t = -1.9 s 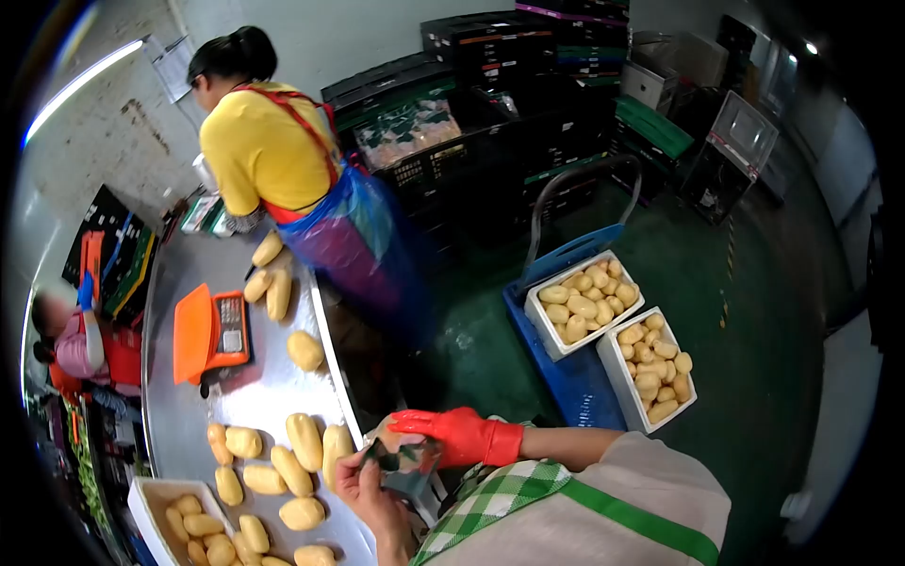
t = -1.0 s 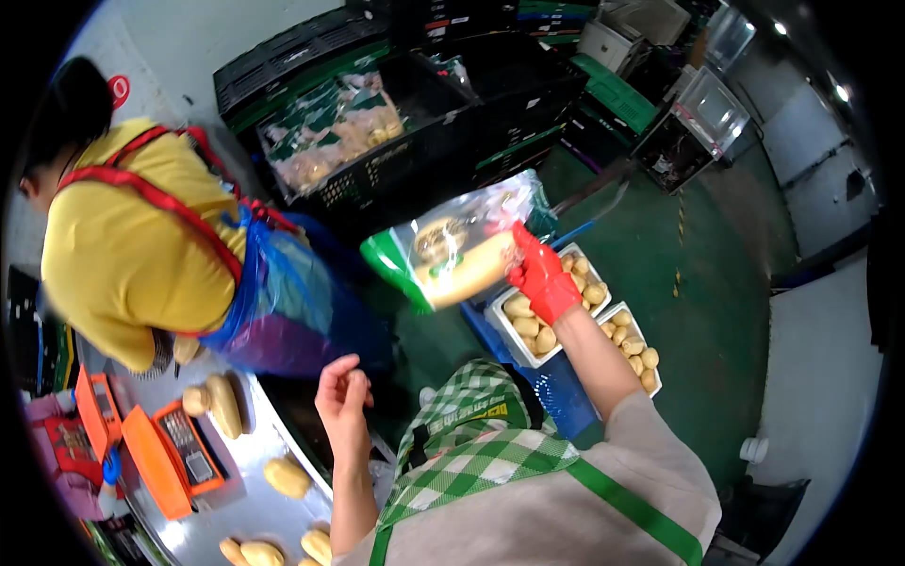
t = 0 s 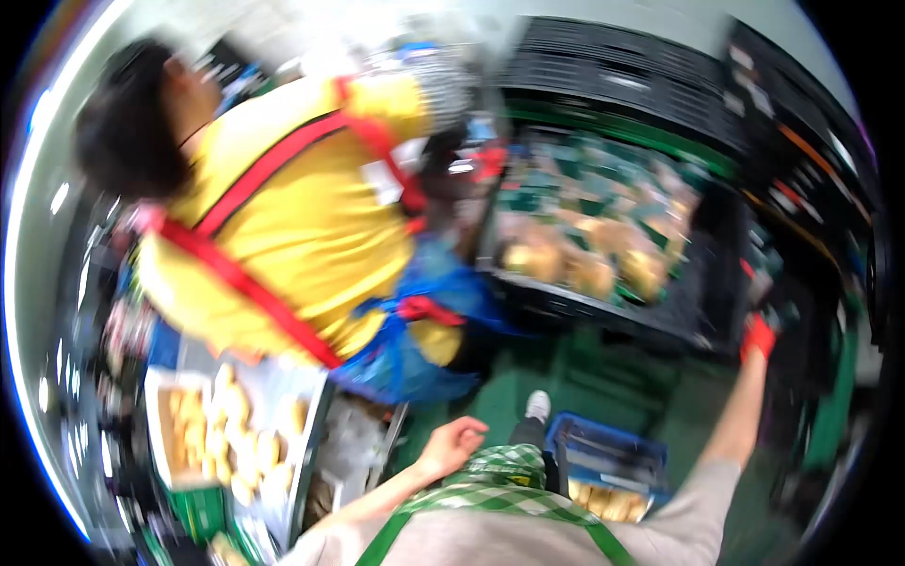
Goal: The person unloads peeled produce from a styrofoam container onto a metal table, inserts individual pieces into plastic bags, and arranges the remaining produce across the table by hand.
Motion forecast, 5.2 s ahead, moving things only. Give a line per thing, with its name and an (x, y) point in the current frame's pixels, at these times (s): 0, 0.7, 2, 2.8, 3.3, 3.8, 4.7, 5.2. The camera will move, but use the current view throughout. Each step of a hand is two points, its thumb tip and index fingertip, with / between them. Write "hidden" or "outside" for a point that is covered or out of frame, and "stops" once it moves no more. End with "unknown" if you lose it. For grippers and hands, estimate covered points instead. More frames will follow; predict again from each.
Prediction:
plump peeled lotus root: hidden (204, 429) (206, 411) (211, 537) (219, 527) (214, 540) (209, 539) (210, 527)
green and clear printed plastic bag: hidden (257, 539) (257, 539) (257, 539) (259, 538) (260, 539) (236, 534) (228, 515)
left hand: (479, 438)/(483, 431) (345, 497)/(342, 488) (246, 505)/(241, 498) (237, 534)/(240, 527) (267, 547)/(257, 544) (263, 545)/(262, 546) (231, 542)/(230, 543) (236, 540)/(226, 537)
right hand: (758, 311)/(758, 308) (514, 436)/(518, 419) (207, 393)/(217, 401) (229, 537)/(231, 522) (232, 522)/(239, 512) (234, 536)/(242, 528) (231, 538)/(235, 528) (232, 523)/(238, 525)

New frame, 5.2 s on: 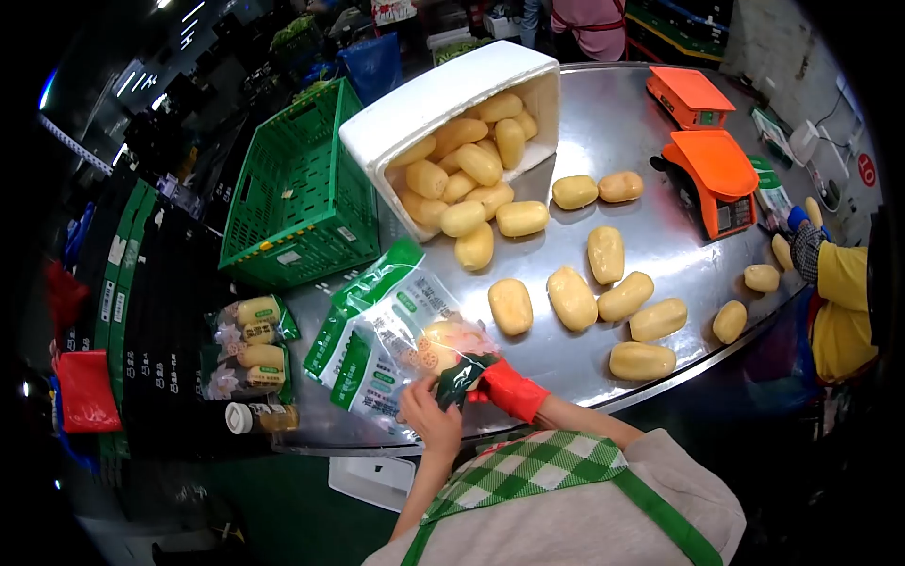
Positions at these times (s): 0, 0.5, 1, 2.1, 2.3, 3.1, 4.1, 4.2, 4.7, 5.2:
plump peeled lotus root: (443, 347) (432, 324) (432, 320) (421, 315) (422, 313) (420, 311) (427, 319) (424, 319) (424, 318) (414, 333)
green and clear printed plastic bag: (417, 323) (417, 327) (431, 328) (438, 328) (442, 332) (441, 327) (442, 327) (440, 327) (439, 327) (433, 341)
small peeled lotus root: hidden hidden hidden hidden hidden (550, 173) (480, 357) (476, 357) (463, 330) (447, 342)
left hand: (443, 395)/(432, 379) (460, 376)/(454, 348) (472, 380)/(475, 355) (459, 375)/(461, 354) (457, 374)/(461, 354) (453, 364)/(457, 345) (467, 365)/(467, 333) (462, 368)/(464, 335) (475, 366)/(479, 339) (485, 371)/(492, 348)
right hand: (457, 355)/(449, 361) (449, 351)/(453, 322) (454, 339)/(441, 321) (495, 373)/(492, 378) (510, 178)/(502, 170) (544, 159)/(549, 164) (480, 344)/(473, 351) (476, 346)/(470, 357) (490, 348)/(480, 344) (483, 342)/(478, 353)

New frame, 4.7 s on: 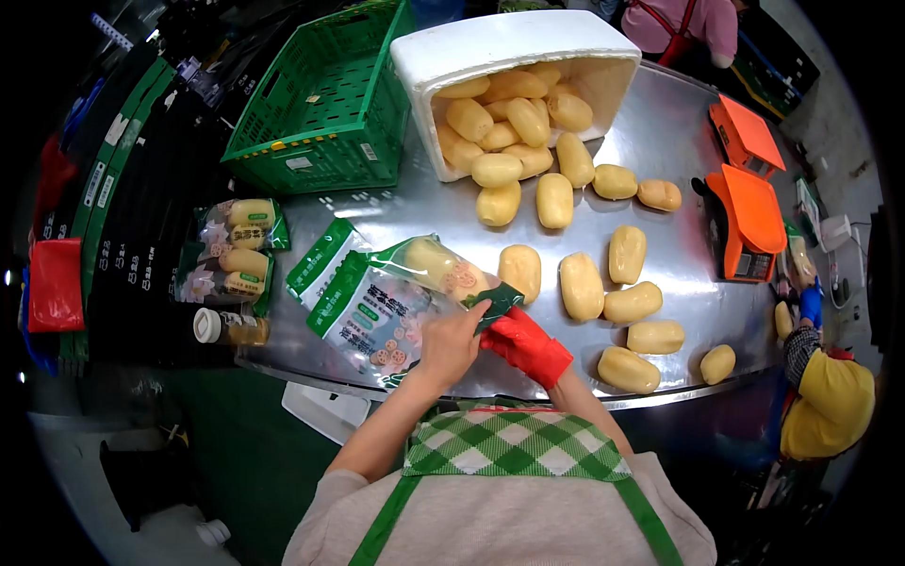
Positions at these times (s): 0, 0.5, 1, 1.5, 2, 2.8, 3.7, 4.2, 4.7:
plump peeled lotus root: (430, 262) (414, 275) (409, 277) (358, 240) (310, 204) (282, 206) stops
green and clear printed plastic bag: (445, 276) (432, 288) (424, 290) (403, 264) (290, 199) (261, 215) stops
small peeled lotus root: (472, 287) (448, 294) (394, 273) (341, 252) (293, 233) hidden hidden hidden hidden
oval peeled lotus root: (498, 204) (498, 204) (498, 204) (498, 204) (498, 204) (497, 199) (601, 236) hidden hidden
oval peeled lotus root: (554, 201) (554, 201) (554, 201) (554, 201) (554, 201) (554, 201) (617, 195) (630, 185) (630, 185)
thick tan peeled lotus root: (519, 272) (519, 272) (519, 272) (519, 272) (519, 272) (519, 272) (567, 273) (573, 269) (573, 269)
oblong peeled lotus root: hidden hidden hidden hidden hidden (470, 119) (470, 119) (470, 119) (489, 135)
left hand: (475, 329)/(488, 302) (482, 337)/(497, 314) (473, 337)/(484, 317) (368, 272)/(371, 266) (242, 194)/(249, 182) (310, 261)/(292, 252) (551, 295)/(547, 260) (505, 157)/(486, 120) (502, 148)/(482, 116)
right hand: (497, 315)/(485, 307) (485, 304)/(477, 314) (447, 311)/(439, 315) (404, 294)/(398, 276) (445, 319)/(437, 296) (479, 211)/(501, 184) (593, 263)/(590, 236) (581, 180)/(583, 151) (529, 141)/(549, 120)

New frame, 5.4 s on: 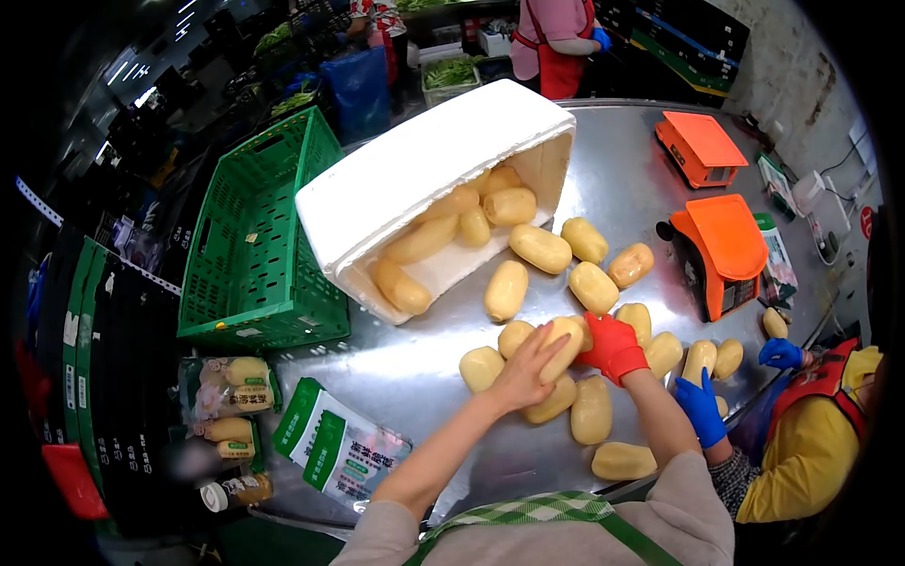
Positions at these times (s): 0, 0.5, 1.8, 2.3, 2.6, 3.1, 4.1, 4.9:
long peeled lotus root: (421, 239) (429, 236) (471, 344) (514, 411) (521, 406) (641, 376) (733, 254) (727, 243)
oblong peeled lotus root: (583, 334) (602, 354) stops
thick peeled lotus root: (509, 207) (503, 205) (564, 274) stops
left hand: (553, 383)/(568, 336) (422, 261)/(405, 234) (453, 349)/(464, 348) (488, 415)/(529, 405) (548, 427)/(529, 400) (607, 436)/(595, 398) (544, 455)/(545, 439) (499, 312)/(496, 292)
right hand: (575, 353)/(591, 319) (521, 229)/(510, 190) (557, 323)/(559, 287) (545, 437)/(550, 399) (525, 459)/(559, 414) (653, 409)/(631, 388) (736, 279)/(748, 277) (718, 264)/(741, 249)

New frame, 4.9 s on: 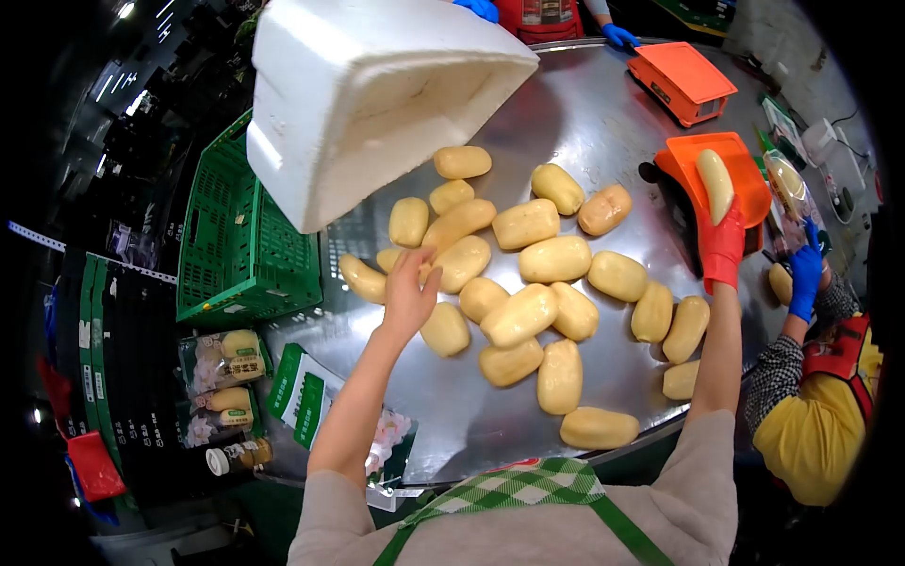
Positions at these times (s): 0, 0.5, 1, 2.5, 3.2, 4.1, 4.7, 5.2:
long peeled lotus root: (715, 185) (714, 184) (683, 210) (446, 418) (462, 406) (438, 395) (418, 398) (388, 440)
short peeled lotus root: (452, 197) (459, 191) (437, 182) (514, 444) (494, 451) stops
left hand: (436, 269)/(432, 248) (461, 199)/(437, 191) (451, 197)/(422, 176) (430, 440)/(460, 451) (436, 417)/(435, 388) (378, 457)/(374, 449) (382, 465)/(378, 462) (380, 460)/(369, 462)
right hand: (706, 209)/(734, 193) (710, 207)/(734, 193) (703, 238)/(700, 220) (507, 456)/(523, 420) (499, 462)/(493, 435) (454, 408)/(457, 411) (426, 418)/(433, 413) (398, 471)/(411, 441)

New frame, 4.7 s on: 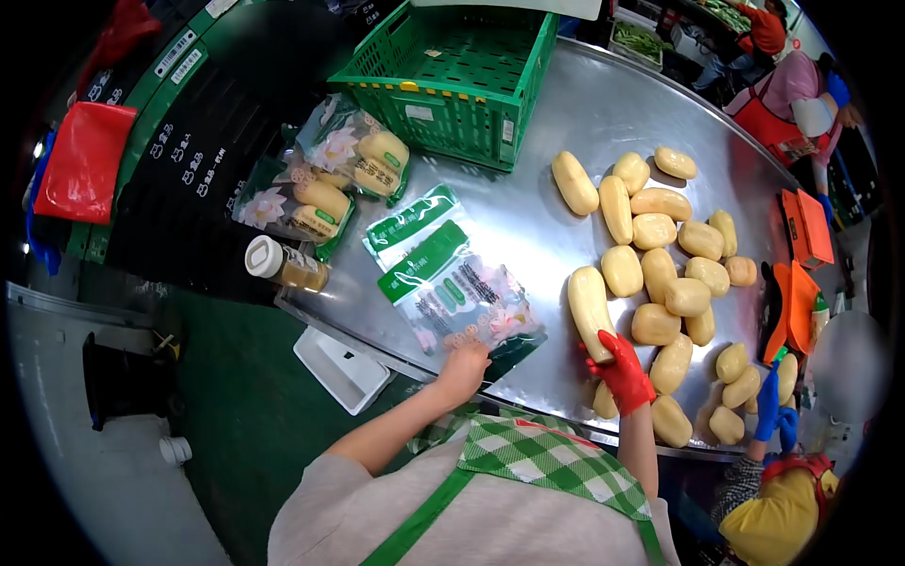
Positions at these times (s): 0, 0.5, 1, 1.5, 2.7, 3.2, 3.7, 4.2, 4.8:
long peeled lotus root: (591, 311) (560, 335) (541, 370) (559, 372) (606, 332) (595, 303) (584, 286) (596, 295) (616, 298)
short peeled lotus root: (607, 400) (607, 400) (607, 400) (607, 400) (607, 400) (607, 400) (607, 400) (607, 400) (642, 385)
green and clear printed plastic bag: (462, 300) (463, 304) (499, 309) (587, 306) (639, 283) (640, 320) (622, 311) (632, 317) (656, 327)
left hand: (487, 362)/(484, 357) (490, 356)/(478, 352) (495, 338)/(493, 339) (552, 356)/(563, 344) (564, 329)/(568, 288) (598, 378)/(624, 367) (590, 388)/(610, 368) (579, 353)/(600, 340) (617, 330)/(632, 318)
right hand: (604, 332)/(592, 333) (575, 369)/(574, 347) (549, 406)/(571, 366) (560, 401)/(567, 382) (618, 354)/(606, 340) (588, 338)/(594, 316) (595, 320)/(596, 292) (602, 385)/(605, 368) (644, 389)/(639, 374)

